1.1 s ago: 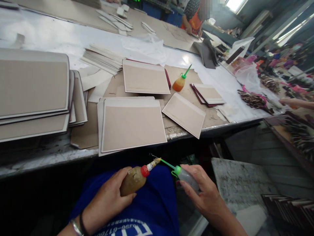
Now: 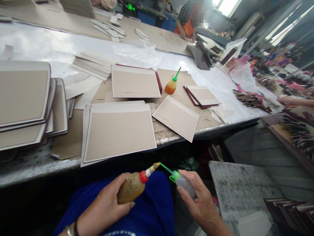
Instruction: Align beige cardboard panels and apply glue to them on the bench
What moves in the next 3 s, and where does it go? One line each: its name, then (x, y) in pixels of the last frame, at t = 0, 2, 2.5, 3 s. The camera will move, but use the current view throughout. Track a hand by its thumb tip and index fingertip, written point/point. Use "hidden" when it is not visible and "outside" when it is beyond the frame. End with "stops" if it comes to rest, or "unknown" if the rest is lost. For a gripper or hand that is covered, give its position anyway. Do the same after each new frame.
amber glue bottle with red cap: (132, 187) hidden (157, 181) (151, 187)
small clear bottle with green nozzle: (184, 184) (184, 92) stops
right hand: (181, 187)/(179, 173) (192, 131)/(187, 132) (166, 188)/(157, 170) (162, 194)/(154, 179)

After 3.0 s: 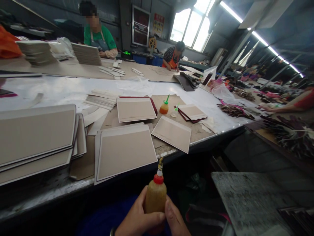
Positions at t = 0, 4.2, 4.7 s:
amber glue bottle with red cap: (156, 197) (227, 132) (237, 145)
right hand: (166, 200)/(159, 192) (225, 129)/(233, 129) (244, 141)/(234, 144)

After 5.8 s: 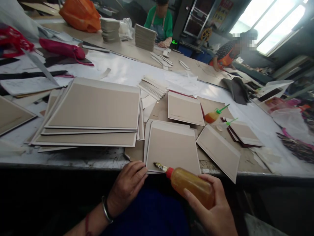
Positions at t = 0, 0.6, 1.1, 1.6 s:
amber glue bottle with red cap: (190, 186) (194, 189) (201, 192) (196, 191)
right hand: (190, 189)/(200, 178) (191, 191)/(202, 181) (199, 193)/(210, 184) (195, 192)/(205, 182)

